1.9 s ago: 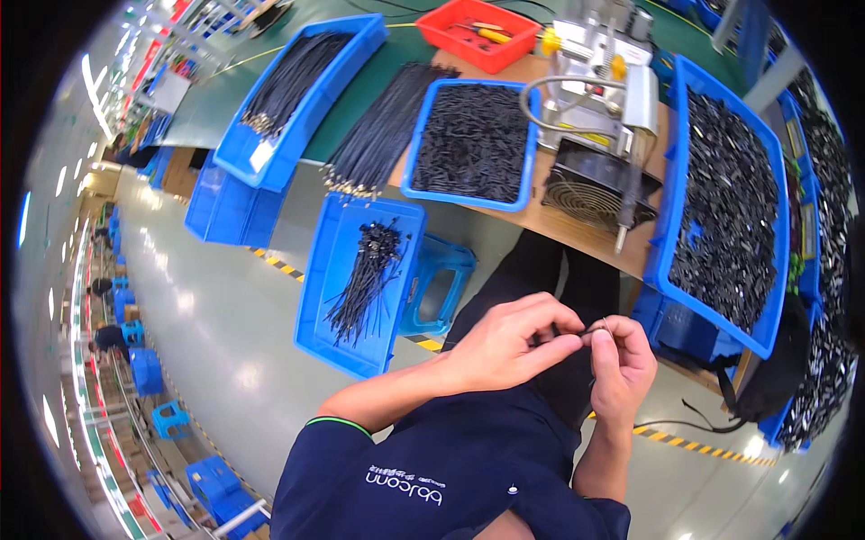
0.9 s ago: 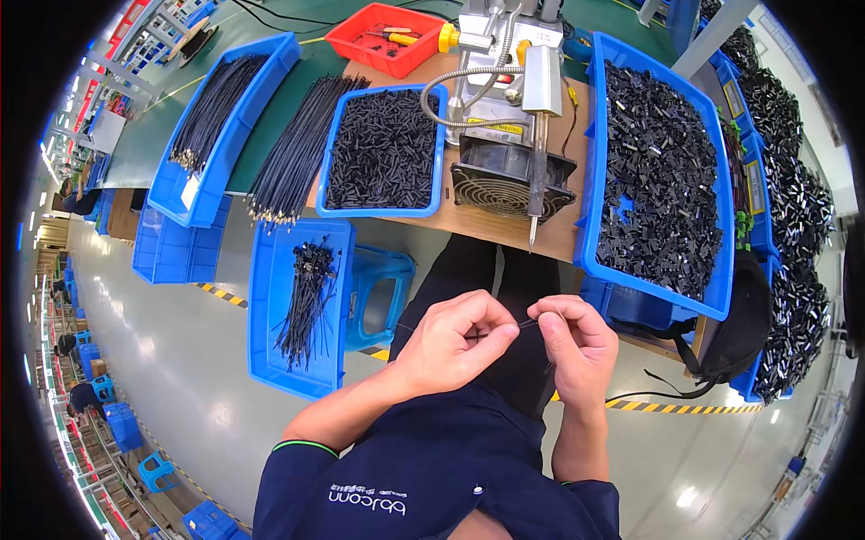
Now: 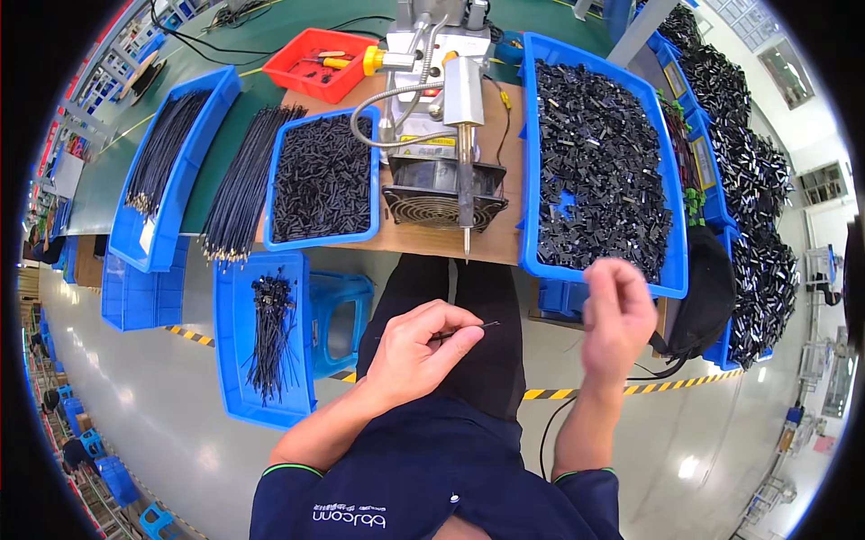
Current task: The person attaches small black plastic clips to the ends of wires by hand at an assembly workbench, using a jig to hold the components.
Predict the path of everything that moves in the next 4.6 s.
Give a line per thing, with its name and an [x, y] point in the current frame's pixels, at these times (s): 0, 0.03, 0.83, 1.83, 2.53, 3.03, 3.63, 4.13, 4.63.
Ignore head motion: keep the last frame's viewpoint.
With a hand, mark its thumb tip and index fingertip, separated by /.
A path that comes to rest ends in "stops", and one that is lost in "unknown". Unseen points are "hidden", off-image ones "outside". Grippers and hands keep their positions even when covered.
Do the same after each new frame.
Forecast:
thin black cable: [445, 335] [446, 334] [428, 341] [429, 335] [427, 333] [423, 325] [429, 308] [432, 296] [430, 282]
small black connector clip: hidden hidden hidden [496, 328] [482, 327] [477, 316] [482, 300] [479, 288] [475, 273]
left hand: [471, 335]/[468, 328] [470, 336]/[467, 329] [454, 341]/[454, 330] [460, 337]/[458, 337] [459, 332]/[454, 332] [450, 326]/[446, 324] [453, 309]/[448, 309] [452, 296]/[445, 295] [447, 280]/[441, 278]
right hand: [580, 280]/[578, 277] [587, 268]/[585, 264] [565, 205]/[566, 203] [491, 339]/[491, 320] [475, 337]/[477, 317] [500, 323]/[497, 311] [483, 323]/[493, 321] [481, 305]/[487, 304] [478, 288]/[483, 288]

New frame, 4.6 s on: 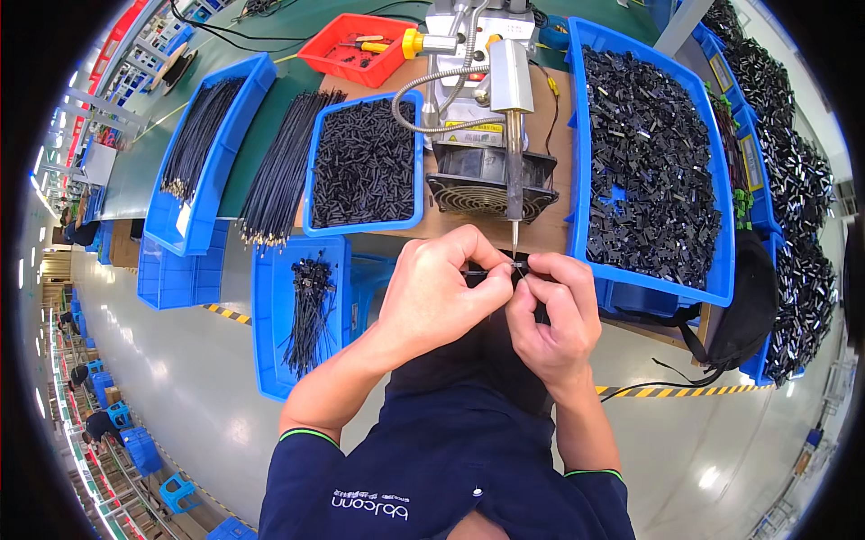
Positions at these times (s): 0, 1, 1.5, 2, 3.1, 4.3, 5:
thin black cable: [473, 274] [473, 264] [473, 266] [465, 277] [302, 305] hidden hidden
left hand: [491, 273]/[485, 271] [488, 265]/[481, 262] [488, 265]/[481, 264] [483, 277]/[476, 274] [302, 294]/[297, 295] [277, 132]/[271, 135] [413, 323]/[414, 304]
right hand: [522, 283]/[528, 284] [518, 273]/[525, 271] [516, 274]/[525, 274] [515, 288]/[523, 287] [361, 204]/[372, 202] [340, 228]/[349, 227] [463, 313]/[462, 297]

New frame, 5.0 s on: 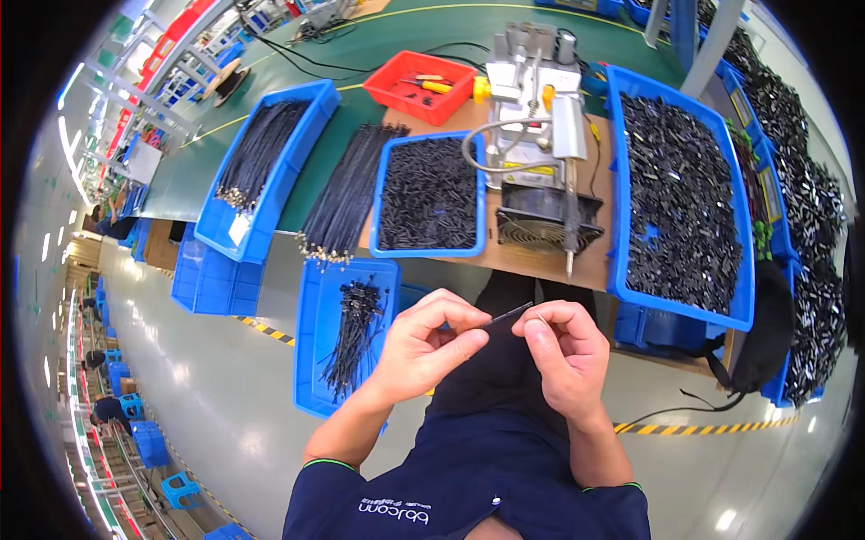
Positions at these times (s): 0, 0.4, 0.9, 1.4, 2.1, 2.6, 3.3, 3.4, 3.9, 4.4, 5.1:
thin black cable: [481, 325] [524, 361] [534, 356] [532, 360] [530, 358] [538, 361] [538, 355] [534, 359] [528, 355] [535, 351] [522, 346]
small black connector clip: hidden hidden hidden hidden hidden hidden hidden hidden hidden [639, 331] [575, 347]
left hand: [476, 340]/[479, 322] [526, 371]/[531, 357] [554, 357]/[550, 356] [554, 359]/[549, 358] [553, 363]/[550, 355] [564, 365]/[564, 356] [559, 357]/[556, 354] [552, 363]/[553, 358] [549, 356]/[558, 345] [566, 353]/[568, 349] [552, 349]/[547, 347]
right hand: [523, 330]/[522, 317] [568, 349]/[570, 341] [598, 342]/[597, 329] [589, 346]/[587, 333] [580, 355]/[582, 337] [585, 358]/[588, 345] [676, 279]/[674, 273] [669, 264]/[669, 254] [656, 251]/[649, 233] [625, 342]/[628, 316] [573, 356]/[573, 340]

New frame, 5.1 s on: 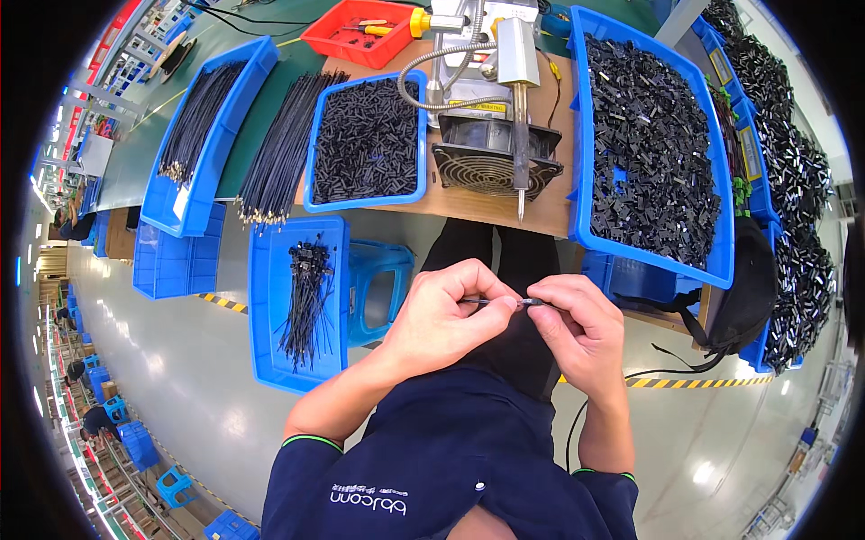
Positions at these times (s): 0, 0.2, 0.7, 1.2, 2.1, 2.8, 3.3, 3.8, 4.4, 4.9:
thin black cable: [472, 301] [472, 302] [470, 298] [467, 276] [476, 256] [475, 235] [476, 234] [477, 236] [477, 241] [457, 262]
small black connector clip: [534, 301] [531, 301] [525, 298] [522, 271] [524, 252] [525, 230] [525, 231] [525, 231] [525, 235] [518, 263]
left hand: [507, 303]/[501, 301] [503, 306]/[496, 304] [495, 302]/[491, 303] [494, 277]/[488, 280] [496, 255]/[490, 255] [495, 237]/[488, 235] [497, 236]/[488, 234] [498, 237]/[490, 234] [499, 240]/[490, 239] [486, 261]/[484, 266]
right hand: [532, 311]/[531, 293] [528, 311]/[528, 292] [531, 307]/[531, 283] [541, 299]/[547, 299] [525, 266]/[531, 264] [525, 248]/[533, 245] [522, 246]/[530, 244] [520, 248]/[530, 244] [520, 253]/[529, 249] [530, 276]/[526, 258]

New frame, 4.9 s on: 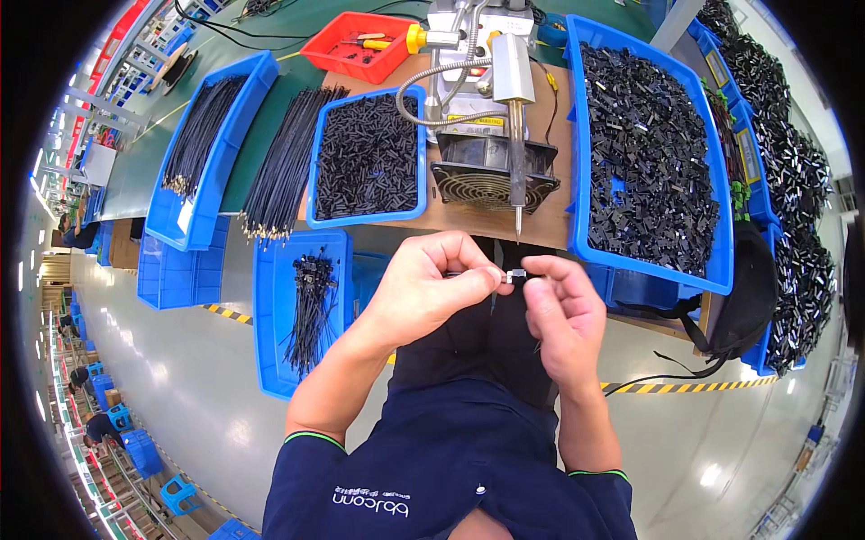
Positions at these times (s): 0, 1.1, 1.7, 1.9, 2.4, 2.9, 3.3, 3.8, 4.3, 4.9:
thin black cable: hidden hidden hidden hidden hidden [442, 321] [479, 326] [485, 332] [493, 324] [479, 322]
short black sleeve: hidden hidden hidden hidden hidden [483, 302] [524, 304] hidden hidden hidden
thin silver solder wire: hidden [501, 252] [486, 243] [483, 245] [513, 289] hidden hidden hidden hidden hidden
left hand: [485, 274]/[484, 279] [249, 221]/[247, 218] [287, 124]/[283, 126] [288, 122]/[283, 126] [304, 185]/[302, 193] [460, 315]/[457, 310] [507, 320]/[497, 322] [516, 327]/[502, 327] [523, 324]/[519, 317] [506, 325]/[504, 317]
right hand: [528, 288]/[524, 270] [379, 179]/[386, 178] [368, 185]/[379, 181] [357, 187]/[368, 182] [376, 256]/[373, 242] [491, 303]/[486, 293] [541, 313]/[539, 299] [543, 312]/[540, 297] [539, 317]/[539, 309] [638, 204]/[638, 197]

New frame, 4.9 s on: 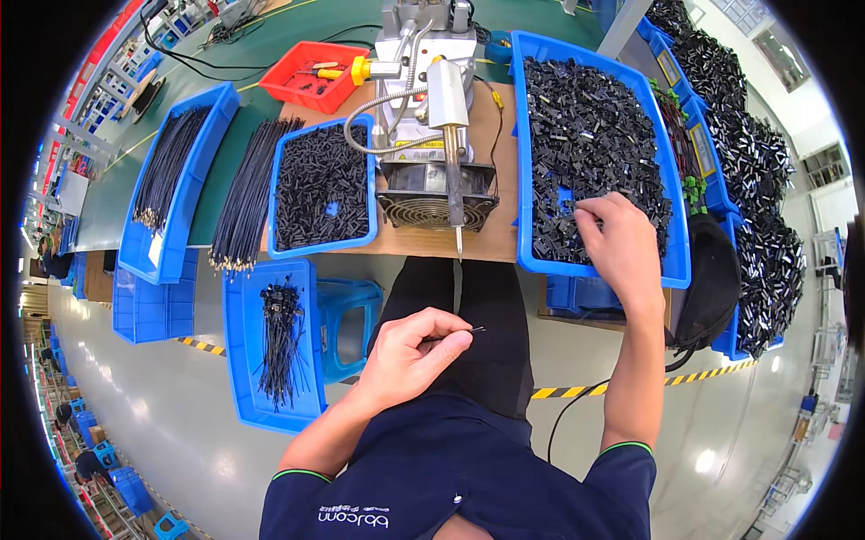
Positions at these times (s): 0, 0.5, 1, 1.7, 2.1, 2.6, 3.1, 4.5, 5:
thin black cable: [435, 339] [417, 338] [421, 331] [424, 331] [419, 326] [423, 311] [427, 298] [425, 269] [424, 269]
small black connector clip: hidden hidden [501, 313] [477, 325] [470, 317] [472, 300] [471, 290] [469, 262] [469, 262]
left hand: [461, 340]/[459, 332] [442, 335]/[445, 326] [451, 329]/[451, 328] [451, 331]/[448, 329] [444, 326]/[443, 324] [442, 310]/[438, 309] [446, 298]/[439, 297] [439, 269]/[434, 268] [440, 269]/[434, 268]
right hand: [585, 211]/[584, 204] [562, 202]/[574, 199] [501, 323]/[501, 300] [476, 334]/[475, 317] [488, 330]/[494, 319] [474, 324]/[482, 320] [475, 306]/[477, 301] [470, 278]/[474, 272] [469, 276]/[473, 272]

